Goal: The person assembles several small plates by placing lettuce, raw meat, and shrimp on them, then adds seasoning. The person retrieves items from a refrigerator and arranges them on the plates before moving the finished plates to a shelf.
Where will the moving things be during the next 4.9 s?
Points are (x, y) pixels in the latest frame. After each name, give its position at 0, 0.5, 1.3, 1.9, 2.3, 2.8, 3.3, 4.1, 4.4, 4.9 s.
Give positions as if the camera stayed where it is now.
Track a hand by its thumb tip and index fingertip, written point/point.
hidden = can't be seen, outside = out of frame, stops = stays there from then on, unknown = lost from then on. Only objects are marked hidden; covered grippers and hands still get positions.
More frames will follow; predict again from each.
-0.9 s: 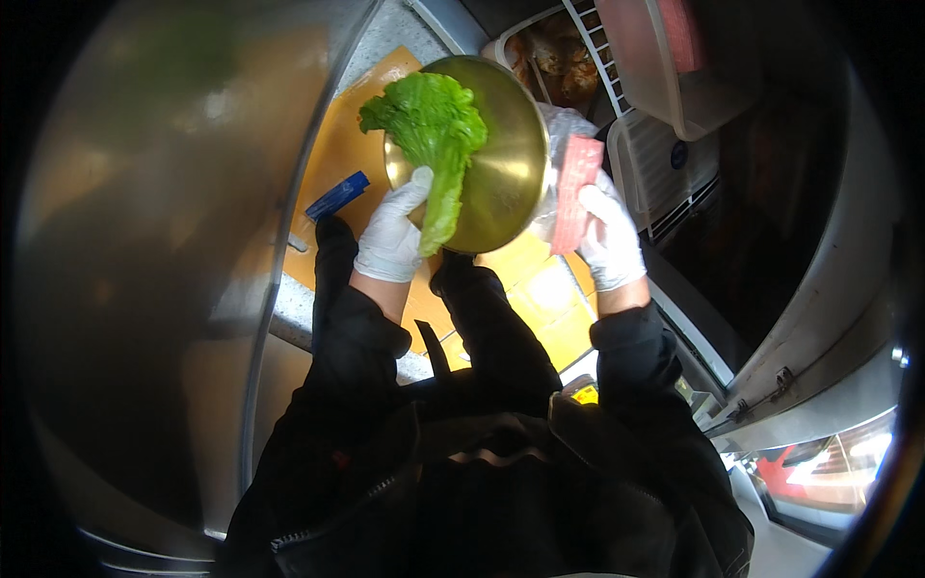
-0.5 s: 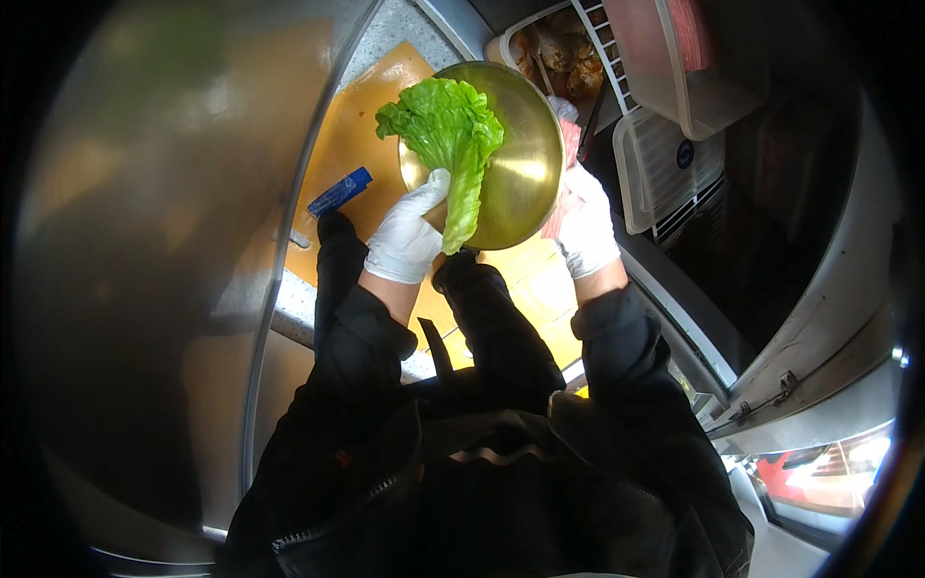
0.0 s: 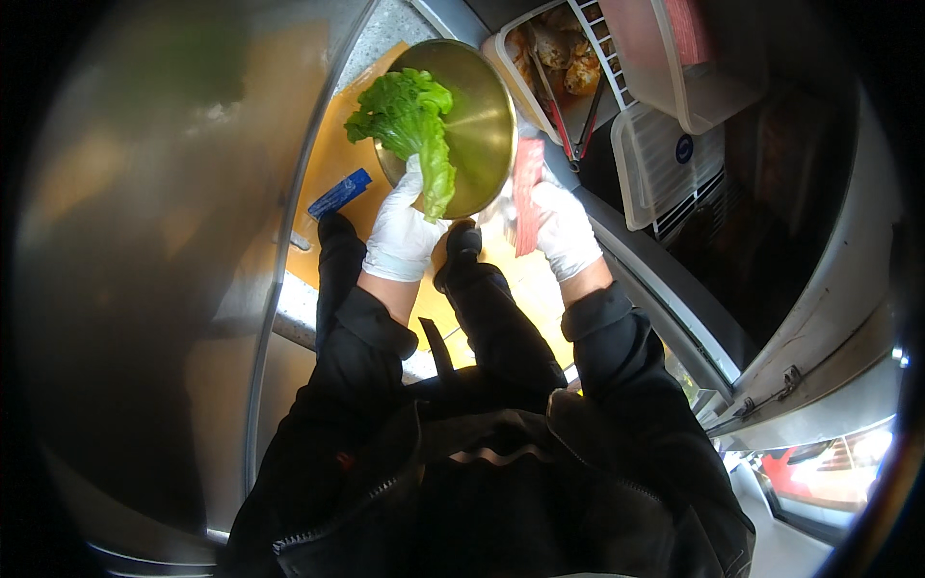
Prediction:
round gold metal plate: (444, 130) (465, 145) (440, 126) (460, 135) (463, 132) (466, 132) (470, 136) (494, 155) (491, 155) (473, 145)
green lettuce leaf: (410, 130) (431, 139) (424, 126) (443, 105) (454, 102) (452, 97) (458, 97) (488, 193) (486, 194) (466, 120)
stack of pink meat slices: (528, 197) (530, 218) (563, 139) (447, 129) (457, 130) (458, 129) (465, 130) (497, 141) (491, 145) (479, 153)
left hand: (412, 164)/(425, 148) (425, 178)/(445, 161) (421, 151)/(407, 126) (443, 162)/(439, 134) (441, 166)/(431, 130) (440, 166)/(430, 132) (442, 163)/(436, 134) (464, 176)/(461, 137) (463, 178)/(462, 141) (457, 175)/(454, 143)
right hand: (528, 189)/(513, 171) (533, 181)/(515, 154) (562, 160)/(557, 122) (460, 172)/(447, 135) (709, 43)/(707, 32) (688, 31)/(687, 25) (698, 30)/(699, 21) (518, 129)/(509, 105) (514, 133)/(506, 98) (500, 148)/(498, 111)

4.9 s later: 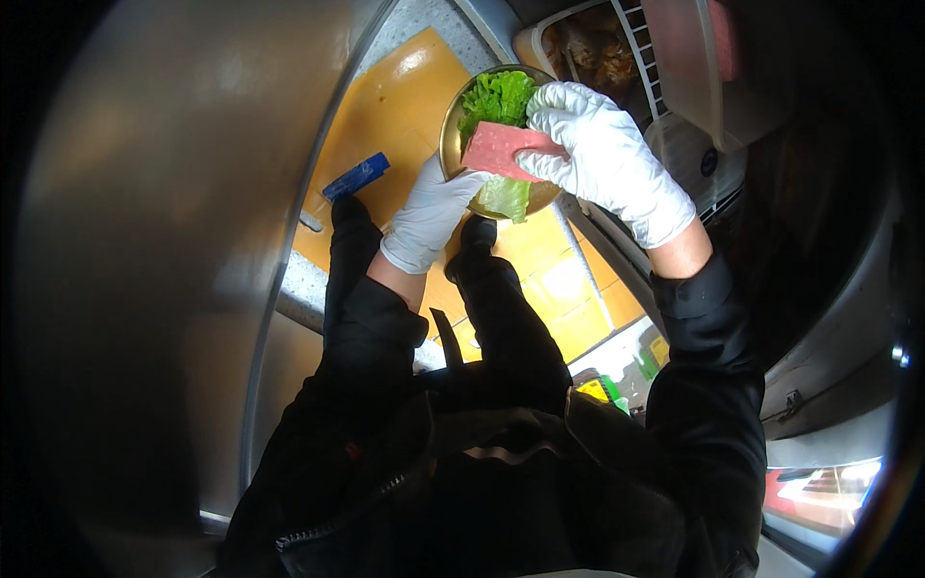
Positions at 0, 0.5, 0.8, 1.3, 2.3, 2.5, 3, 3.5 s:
round gold metal plate: (506, 142) (496, 132) (496, 116) (497, 119) (497, 123) (499, 155) (526, 244) (699, 533)
green lettuce leaf: (500, 116) (493, 126) (484, 82) (479, 83) (478, 87) (475, 112) (485, 177) (750, 558)
stack of pink meat slices: (513, 152) (569, 144) (511, 134) (502, 133) (495, 133) (491, 170) (521, 266) (684, 542)
translucent lid with blue sticker: (698, 169) (698, 169) (698, 169) (698, 169) (685, 171) (666, 202) (688, 77) hidden
left hand: (487, 171)/(485, 137) (482, 161)/(483, 140) (479, 151)/(470, 117) (473, 156)/(466, 119) (474, 145)/(457, 107) (471, 184)/(454, 137) (468, 308)/(444, 220) outside/(659, 536)
right hand: (536, 149)/(536, 110) (565, 146)/(553, 122) (531, 141)/(530, 122) (512, 146)/(516, 130) (650, 220)/(645, 212) (630, 269)/(627, 262) (685, 142)/(671, 126) (686, 419)/(661, 365)

